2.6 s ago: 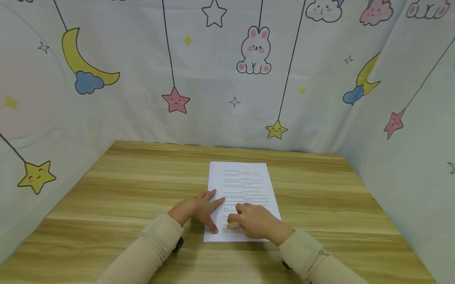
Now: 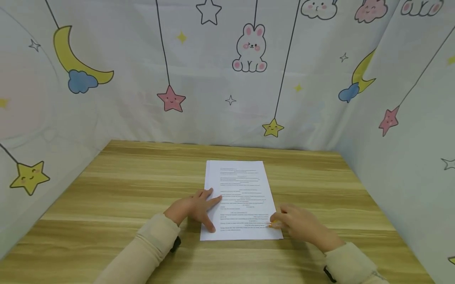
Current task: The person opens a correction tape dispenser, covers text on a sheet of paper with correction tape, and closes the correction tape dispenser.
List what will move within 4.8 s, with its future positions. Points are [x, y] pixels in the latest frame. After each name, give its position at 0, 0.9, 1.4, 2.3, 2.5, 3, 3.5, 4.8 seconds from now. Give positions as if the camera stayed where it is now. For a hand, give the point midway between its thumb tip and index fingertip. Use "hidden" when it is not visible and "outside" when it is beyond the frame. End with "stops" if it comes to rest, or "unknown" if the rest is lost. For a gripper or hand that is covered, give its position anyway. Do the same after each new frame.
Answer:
orange correction tape dispenser: [276, 224] [277, 211] [282, 212] [270, 213] [268, 211] [255, 208] [253, 206] [255, 214]
right hand: [269, 222] [271, 209] [276, 210] [266, 210] [265, 208] [253, 206] [251, 205] [253, 213]

